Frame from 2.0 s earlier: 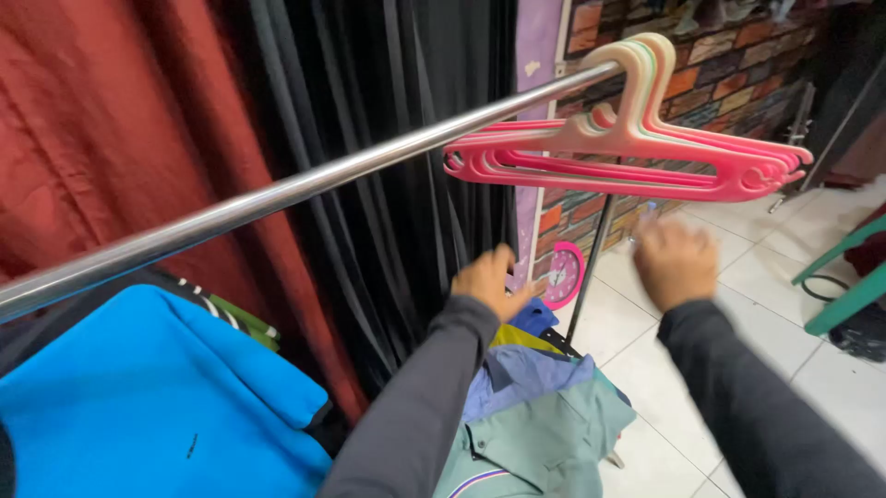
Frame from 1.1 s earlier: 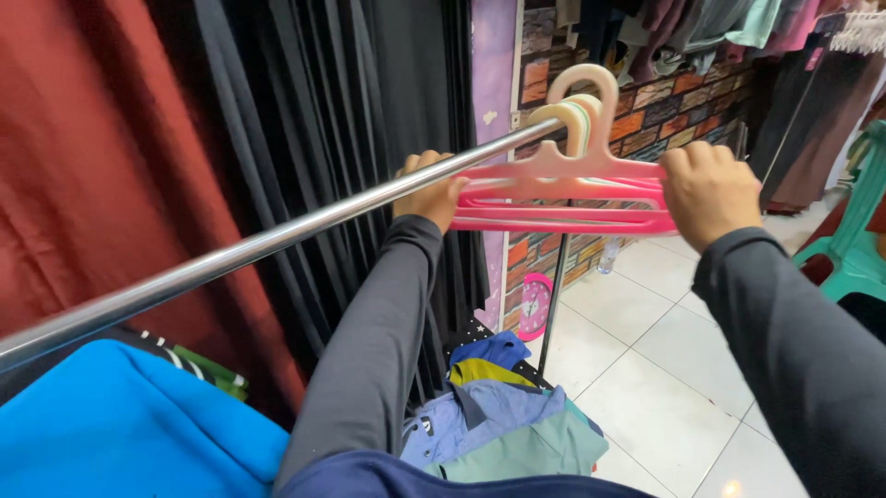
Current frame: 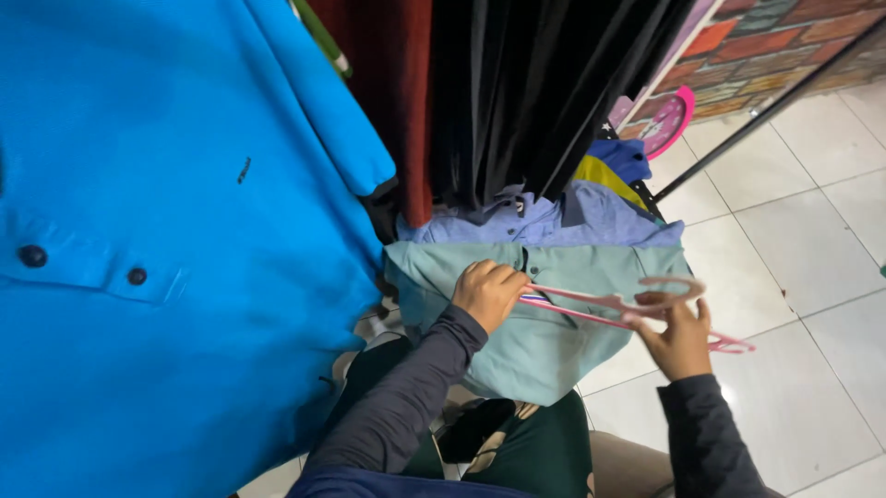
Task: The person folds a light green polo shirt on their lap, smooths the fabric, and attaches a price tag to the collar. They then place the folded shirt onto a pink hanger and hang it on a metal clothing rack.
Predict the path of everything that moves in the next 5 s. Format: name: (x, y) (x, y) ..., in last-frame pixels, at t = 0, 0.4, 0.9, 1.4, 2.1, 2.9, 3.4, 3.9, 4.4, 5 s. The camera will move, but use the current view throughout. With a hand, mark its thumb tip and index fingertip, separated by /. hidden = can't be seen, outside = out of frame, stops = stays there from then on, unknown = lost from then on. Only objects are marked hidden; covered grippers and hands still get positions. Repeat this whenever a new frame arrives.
pink plastic hanger: (630, 308) (626, 319) (647, 325) (594, 311) (537, 289) (535, 292) (533, 289) (540, 277) (528, 283) (521, 285)
light green polo shirt: (540, 315) (540, 315) (550, 305) (546, 304) (538, 308) (544, 304) (536, 313) (526, 313) (514, 321) (521, 323)
left hand: (530, 287)/(521, 286) (489, 294)/(476, 276) (480, 303)/(471, 304) (490, 298)/(482, 296) (500, 286)/(496, 277) (532, 291)/(525, 282) (505, 302)/(506, 285) (521, 285)/(520, 280) (494, 289)/(503, 282) (484, 291)/(494, 280)
right hand: (624, 318)/(642, 300) (634, 325)/(641, 324) (656, 329)/(665, 326) (586, 313)/(597, 312) (546, 300)/(543, 294) (515, 317)/(526, 298) (520, 307)/(531, 301) (519, 302)/(542, 302) (508, 309)/(530, 290) (572, 326)/(578, 317)

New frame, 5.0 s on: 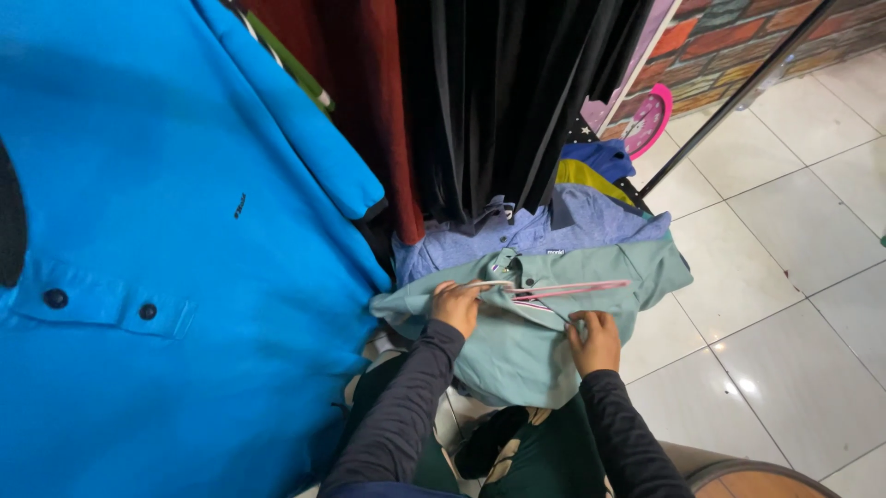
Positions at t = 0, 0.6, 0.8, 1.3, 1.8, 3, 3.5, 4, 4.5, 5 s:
pink plastic hanger: (515, 290) (516, 306) (516, 305) (509, 306) (524, 307) (541, 294) (550, 298) (576, 327) (554, 244) (537, 227)
light green polo shirt: (523, 329) (533, 332) (532, 333) (529, 339) (532, 340) (531, 351) (533, 357) (543, 375) (530, 317) (530, 308)
left hand: (480, 300)/(488, 288) (473, 310)/(483, 303) (469, 310)/(479, 306) (464, 309)/(475, 305) (485, 313)/(493, 309) (476, 306)/(495, 289) (479, 315)/(471, 306) (497, 334)/(470, 322) (493, 242)/(471, 247) (492, 261)/(469, 230)
right hand: (570, 326)/(575, 317) (629, 296)/(631, 296) (633, 294)/(634, 293) (636, 300)/(642, 299) (594, 300)/(605, 298) (599, 296)/(602, 287) (619, 304)/(624, 295) (697, 357)/(723, 370) (635, 266)/(643, 261) (611, 246)/(623, 240)

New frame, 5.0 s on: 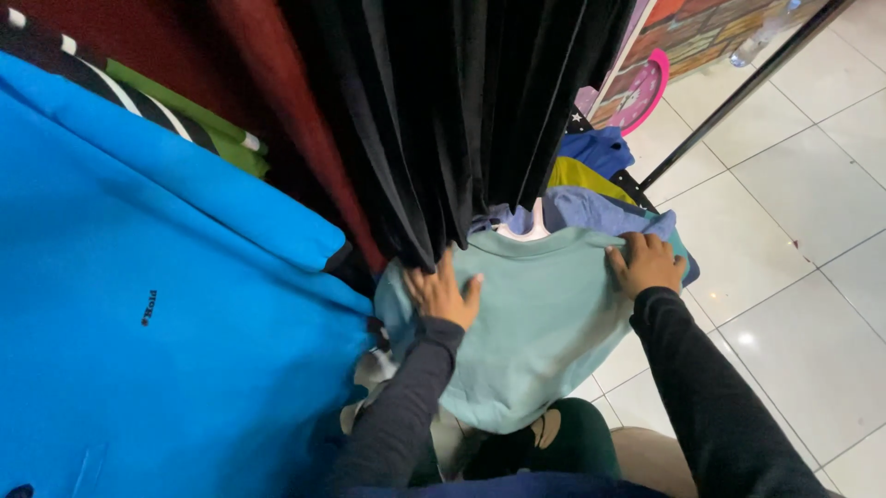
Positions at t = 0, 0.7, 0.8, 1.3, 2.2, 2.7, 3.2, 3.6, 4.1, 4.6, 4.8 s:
left hand: (479, 281)/(449, 249) (501, 289)/(475, 253) (502, 287)/(476, 252) (500, 285)/(476, 251) (497, 285)/(476, 252) (479, 307)/(472, 265) (503, 301)/(495, 258) (497, 292)/(467, 247) (504, 308)/(481, 272) stops
right hand: (610, 249)/(624, 239) (587, 288)/(608, 251) (603, 282)/(622, 249) (581, 273)/(608, 237) (521, 276)/(549, 252) (518, 273)/(547, 249) (519, 274)/(547, 249) (517, 274)/(545, 251) (519, 273)/(546, 250) (573, 290)/(589, 256) (594, 284)/(622, 257)

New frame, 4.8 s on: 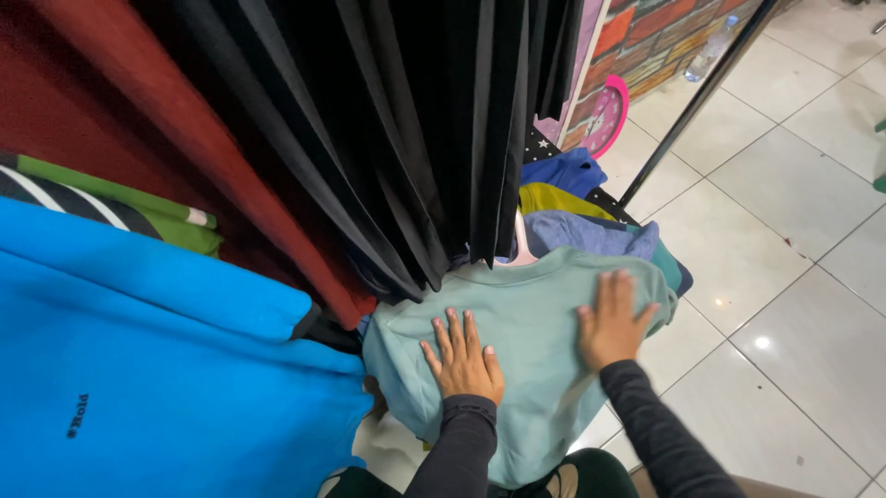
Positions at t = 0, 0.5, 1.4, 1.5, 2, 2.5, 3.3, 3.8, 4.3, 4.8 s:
left hand: (489, 348)/(466, 312) (492, 351)/(468, 314) (493, 349)/(470, 313) (494, 350)/(468, 313) (492, 350)/(468, 313) (494, 348)/(470, 311) (493, 348)/(469, 310) (488, 346)/(468, 311) (487, 350)/(467, 316) (459, 355)/(407, 318)
right hand: (583, 306)/(606, 274) (548, 322)/(564, 272) (561, 342)/(584, 299) (528, 353)/(547, 305) (565, 299)/(591, 251) (537, 300)/(570, 253) (551, 330)/(582, 284) (500, 345)/(524, 309) stops

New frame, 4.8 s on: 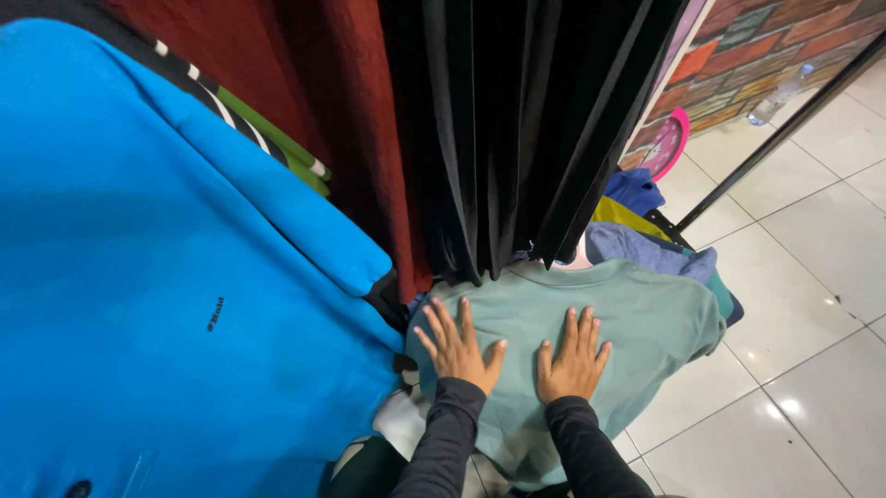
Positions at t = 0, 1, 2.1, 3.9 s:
pink plastic hanger: (576, 263) (576, 263) (568, 383) outside
light green polo shirt: (540, 357) (540, 357) (505, 404) (751, 432)
left hand: (505, 344)/(465, 300) (520, 344)/(486, 297) (598, 441)/(555, 409) (553, 469)/(607, 465)
right hand: (545, 344)/(570, 310) (564, 313)/(605, 288) (615, 422)/(624, 409) (883, 400)/outside

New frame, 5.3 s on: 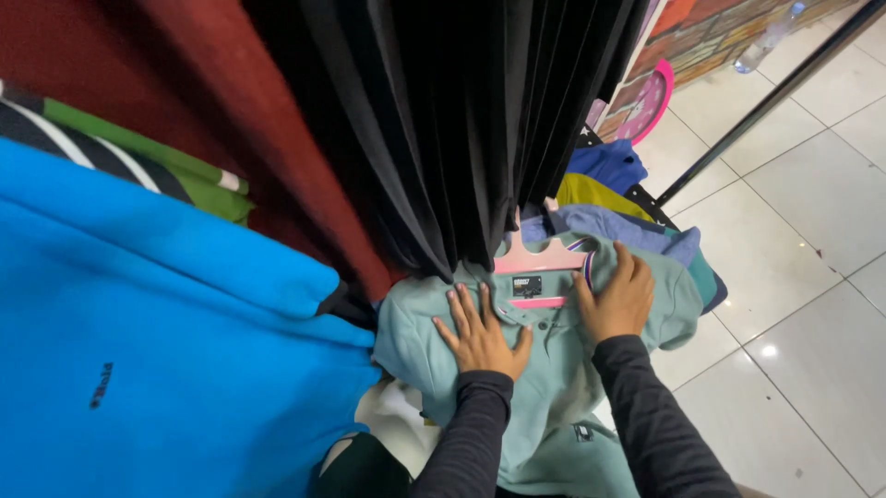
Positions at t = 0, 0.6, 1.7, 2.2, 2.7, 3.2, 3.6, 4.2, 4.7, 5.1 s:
left hand: (525, 332)/(483, 285) (524, 331)/(484, 284) (527, 325)/(492, 284) (532, 329)/(508, 286) (533, 327)/(506, 284) (533, 326)/(506, 283) (535, 329)/(505, 282) stops
right hand: (576, 278)/(615, 246) (555, 276)/(565, 248) (506, 310)/(512, 284) (547, 265)/(556, 265) (562, 263)/(569, 261) (636, 270)/(648, 249) (648, 251)/(657, 248) (611, 298)/(624, 270) (542, 333)/(556, 325) (552, 329)/(554, 325)

